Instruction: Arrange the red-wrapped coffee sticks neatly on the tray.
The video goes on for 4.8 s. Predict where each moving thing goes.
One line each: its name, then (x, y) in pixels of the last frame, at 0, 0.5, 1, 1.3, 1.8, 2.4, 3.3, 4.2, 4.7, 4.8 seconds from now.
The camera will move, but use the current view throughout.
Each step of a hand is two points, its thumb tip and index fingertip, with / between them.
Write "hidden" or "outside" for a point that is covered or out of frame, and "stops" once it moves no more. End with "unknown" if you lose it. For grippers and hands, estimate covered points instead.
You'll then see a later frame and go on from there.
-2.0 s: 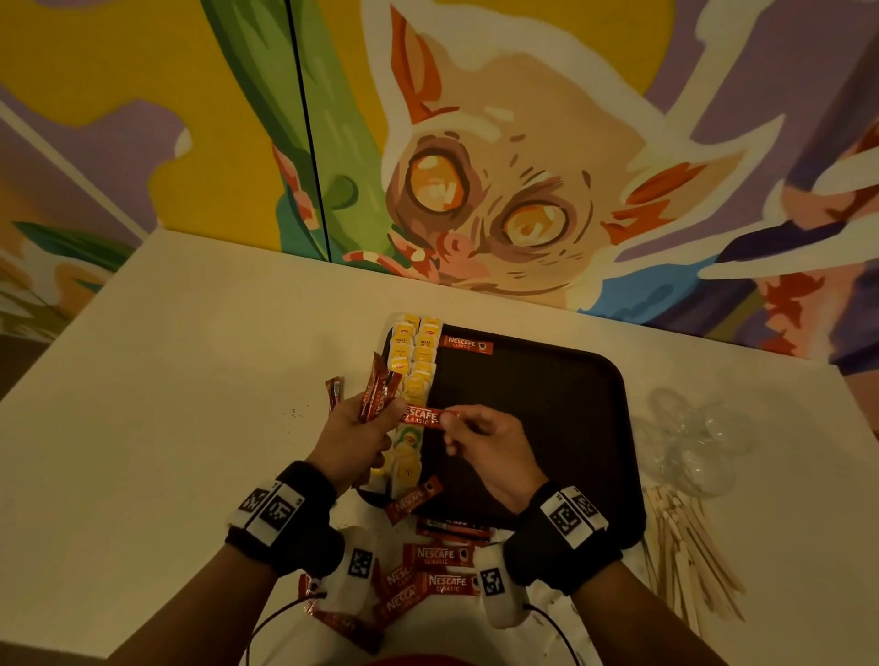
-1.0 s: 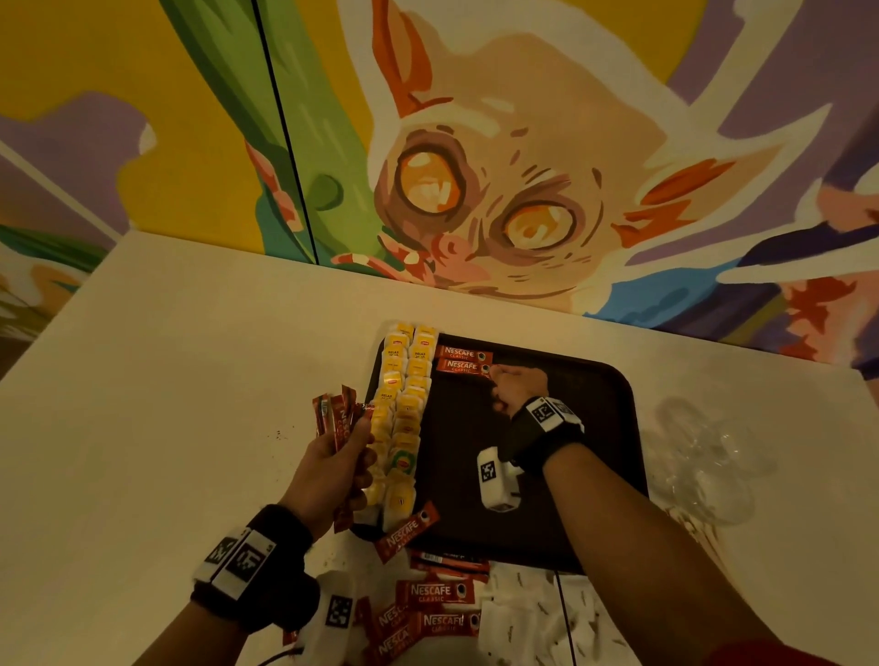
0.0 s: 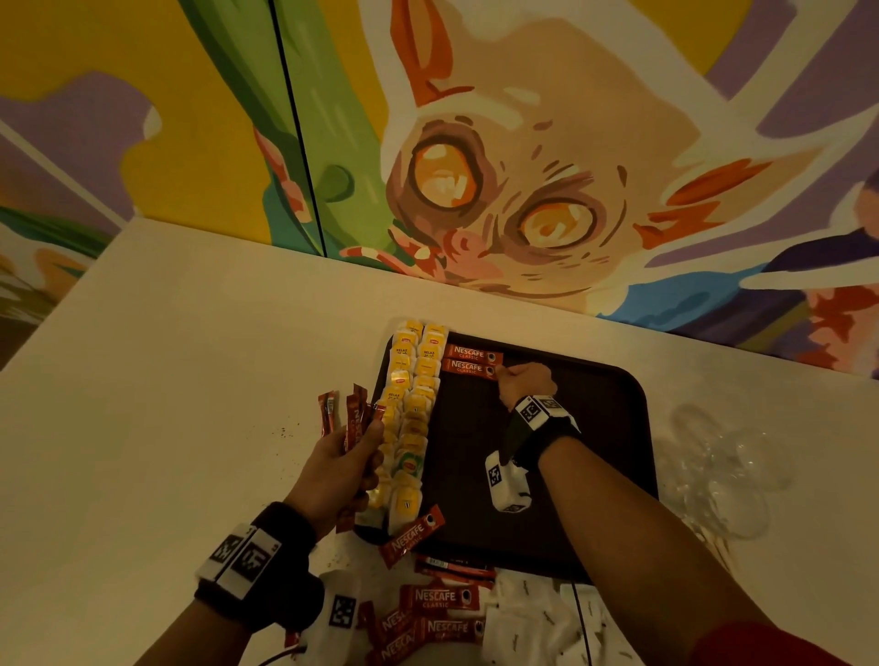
bunch of red coffee sticks: (360, 416) (363, 445) (359, 477) (371, 493) (375, 467) (365, 444) (357, 436) (251, 474) (250, 427) (270, 417)
red Nescafe coffee stick: (413, 534) (413, 534) (407, 536) (426, 533) (434, 492) (473, 391) (468, 380) stops
red Nescafe coffee stick: (328, 412) (328, 412) (328, 412) (328, 412) (328, 412) (328, 412) (328, 412) (329, 420) (307, 422) (325, 432)
left hand: (381, 422)/(383, 444) (386, 447)/(384, 471) (377, 480)/(384, 501) (407, 519)/(401, 513) (400, 485)/(388, 505) (390, 454)/(383, 473) (381, 447)/(382, 463) (268, 466)/(280, 489) (287, 413)/(281, 445) (304, 404)/(307, 437)
right hand: (497, 366)/(503, 373) (437, 488)/(436, 472) (432, 534)/(429, 518) (445, 539)/(444, 532) (462, 504)/(459, 498) (505, 400)/(504, 396) (490, 383)/(495, 388) (310, 419)/(335, 403) (300, 442)/(311, 437) (315, 446)/(320, 442)

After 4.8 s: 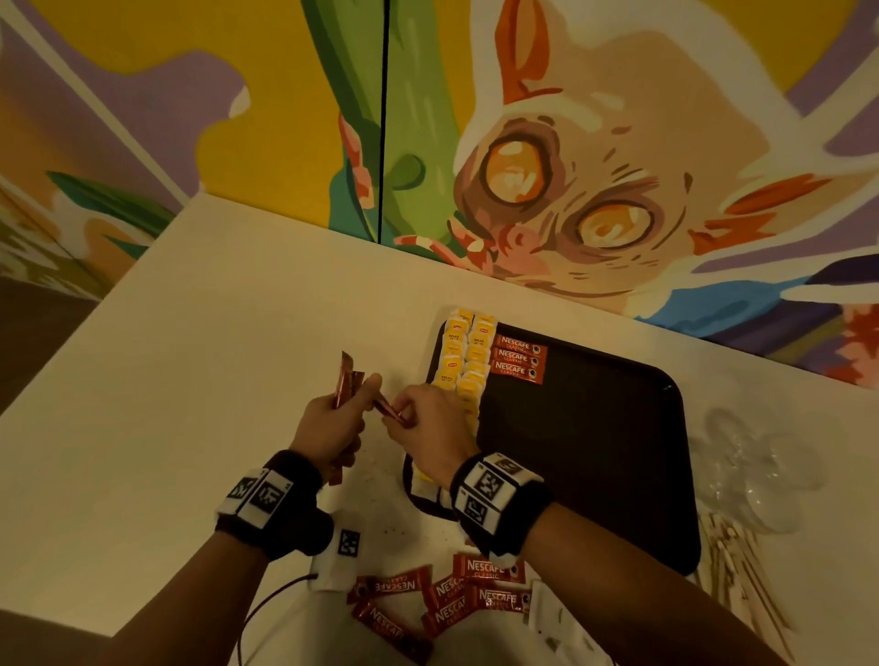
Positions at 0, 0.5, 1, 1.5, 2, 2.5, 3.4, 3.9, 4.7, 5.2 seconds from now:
bunch of red coffee sticks: (346, 386) (428, 378) (420, 382) (443, 401) (443, 396) (419, 398) (440, 412) (457, 411) (452, 414) (460, 411)
red Nescafe coffee stick: (386, 406) (466, 415) (468, 420) (478, 430) (486, 424) (511, 394) (512, 383) stops
red Nescafe coffee stick: hidden hidden hidden hidden hidden hidden hidden hidden (523, 477) (541, 464)
left hand: (379, 376)/(376, 408) (452, 392)/(444, 417) (452, 394)/(442, 419) (478, 418)/(471, 430) (466, 406)/(455, 434) (431, 392)/(444, 416) (453, 419)/(469, 418) (467, 421)/(478, 429) (478, 432)/(486, 432) (485, 420)/(481, 441)
right hand: (384, 417)/(389, 413) (452, 428)/(458, 411) (477, 423)/(469, 421) (494, 430)/(490, 426) (514, 427)/(507, 420) (540, 401)/(536, 396) (540, 385)/(544, 387) (506, 370)/(500, 377) (536, 456)/(523, 458) (534, 450)/(527, 438)

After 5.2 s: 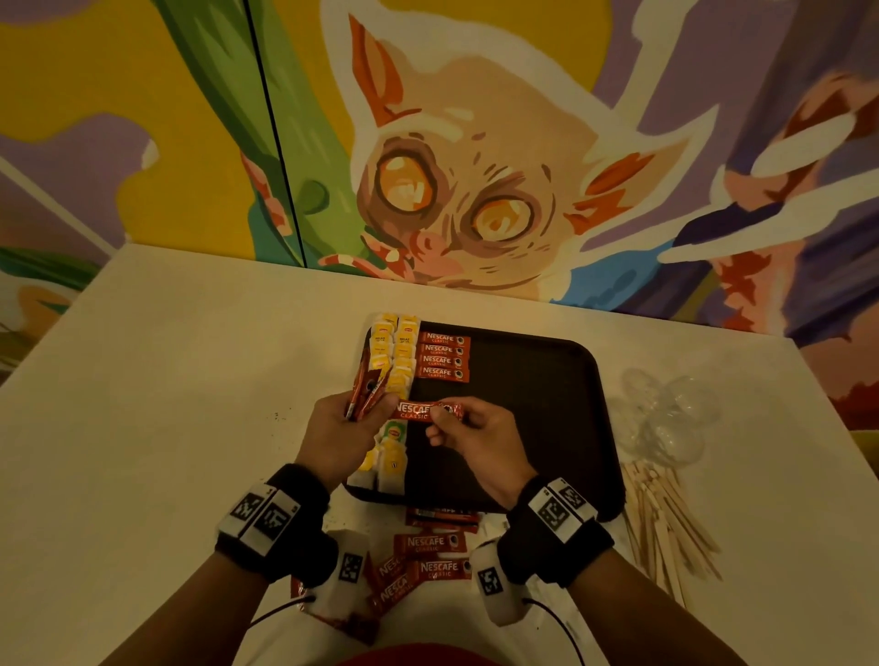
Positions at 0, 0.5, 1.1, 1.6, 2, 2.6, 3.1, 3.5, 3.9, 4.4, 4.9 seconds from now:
bunch of red coffee sticks: (367, 389) (356, 388) (343, 400) (342, 398) (342, 398) (361, 396) (369, 403) (373, 407) (357, 408) (365, 400) (341, 389)
red Nescafe coffee stick: (423, 411) (424, 397) (438, 387) stops
red Nescafe coffee stick: hidden hidden hidden hidden hidden hidden (392, 411) (406, 418) (403, 417) (405, 455) (401, 417)
left hand: (392, 393)/(389, 412) (381, 389)/(382, 411) (364, 403)/(374, 425) (362, 399)/(373, 420) (363, 400)/(372, 420) (377, 386)/(390, 417) (386, 402)/(394, 431) (394, 414)/(398, 443) (388, 414)/(390, 435) (402, 412)/(404, 415) (382, 399)/(382, 401)
right hand: (438, 413)/(434, 405) (454, 400)/(448, 395) (461, 388)/(466, 388) (456, 381)/(467, 385) (453, 378)/(465, 384) (447, 373)/(456, 373) (404, 400)/(399, 398) (424, 402)/(416, 393) (417, 411)/(419, 391) (409, 413)/(399, 399) (402, 423)/(393, 421)

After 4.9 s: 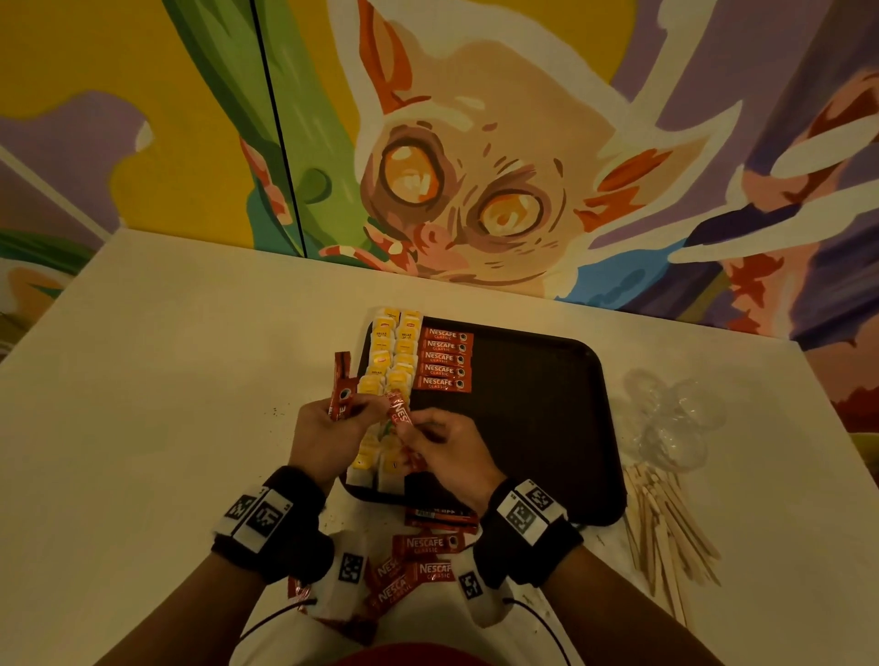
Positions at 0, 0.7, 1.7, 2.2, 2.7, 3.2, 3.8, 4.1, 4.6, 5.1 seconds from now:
bunch of red coffee sticks: (342, 389) (355, 407) (363, 404) (373, 407) (359, 415) hidden hidden hidden hidden hidden
red Nescafe coffee stick: (402, 419) (440, 401) stops
red Nescafe coffee stick: hidden hidden hidden hidden (406, 427) (417, 427) (442, 415) (440, 411) stops
left hand: (384, 400)/(384, 402) (385, 414)/(386, 430) (387, 409)/(391, 426) (391, 408)/(400, 434) (376, 412)/(400, 429) (385, 423)/(389, 455) (377, 433)/(381, 461) (371, 428)/(379, 458) stops
right hand: (404, 425)/(395, 422) (461, 402)/(456, 402) (463, 395)/(472, 402) (413, 391)/(408, 390) (429, 401)/(424, 398) (449, 423)/(444, 421) (468, 417)/(472, 417) (463, 410)/(466, 413) (459, 403)/(463, 407) (459, 404)/(464, 411)

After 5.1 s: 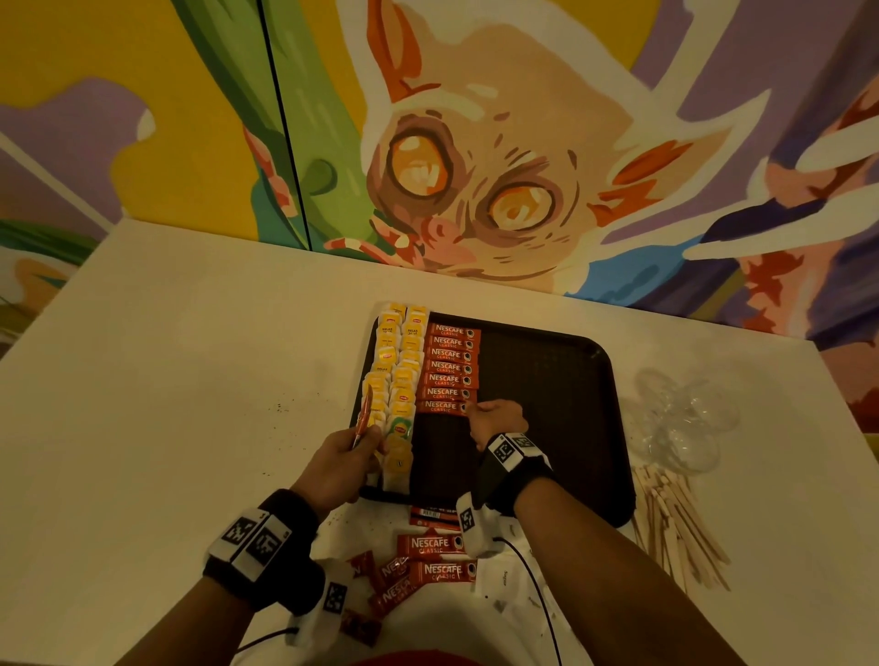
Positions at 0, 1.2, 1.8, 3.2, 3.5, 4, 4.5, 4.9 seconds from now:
red Nescafe coffee stick: (364, 415) (394, 444) (407, 448) (443, 424) stops
left hand: (376, 424)/(384, 454) (403, 447)/(395, 450) (400, 443)/(407, 462) (379, 459)/(388, 473) (367, 464)/(378, 479) (368, 466)/(379, 478) (335, 531)/(336, 513) (358, 611)/(363, 549)
right hand: (465, 402)/(470, 409) (411, 427)/(410, 420) (424, 439)/(427, 427) (464, 421)/(474, 418) (464, 413)/(472, 421) (466, 415)/(483, 415) (440, 455)/(449, 449) (425, 576)/(422, 510)

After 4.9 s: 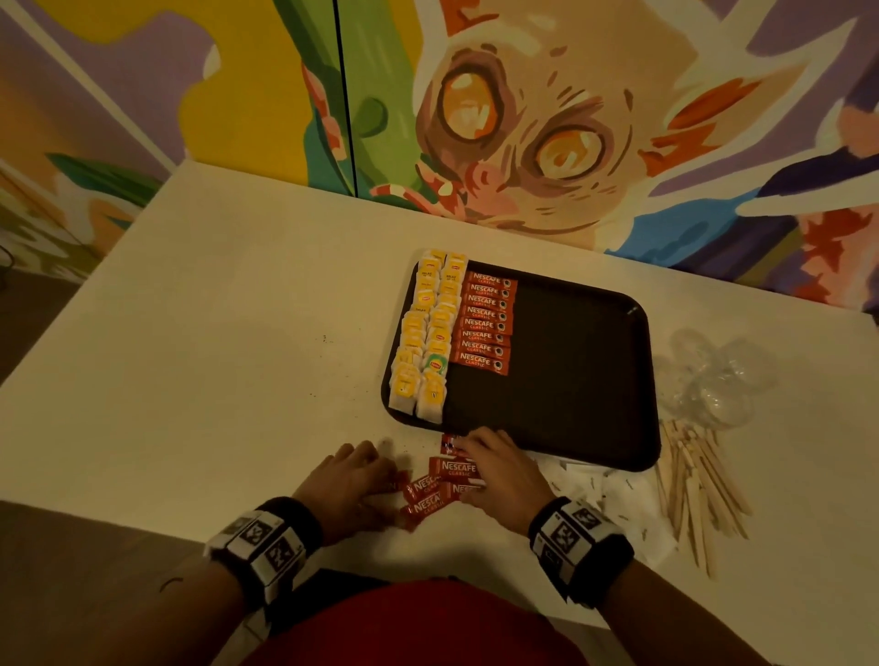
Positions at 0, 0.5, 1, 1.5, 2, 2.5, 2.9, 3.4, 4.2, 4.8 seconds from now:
pile of red coffee sticks: (434, 483) (436, 468) (427, 479) (424, 470) (413, 460) (442, 465) (448, 462) (413, 442) (413, 429) (428, 396)
red Nescafe coffee stick: hidden hidden hidden hidden hidden (424, 520) (424, 520) (424, 520) (448, 484) hidden
left hand: (394, 513)/(398, 464) (359, 468)/(369, 454) (424, 512)/(412, 441) (403, 485)/(400, 450) (383, 458)/(389, 441) (427, 481)/(430, 431) (420, 472)/(418, 444) (366, 442)/(379, 428) (393, 390)/(391, 416) (451, 383)/(457, 389)
right hand: (454, 491)/(454, 435) (457, 493)/(460, 441) (440, 500)/(447, 449) (434, 489)/(437, 452) (447, 473)/(442, 458) (480, 485)/(463, 456) (491, 468)/(485, 454) (421, 486)/(448, 465) (430, 459)/(437, 474) (424, 410)/(428, 397)

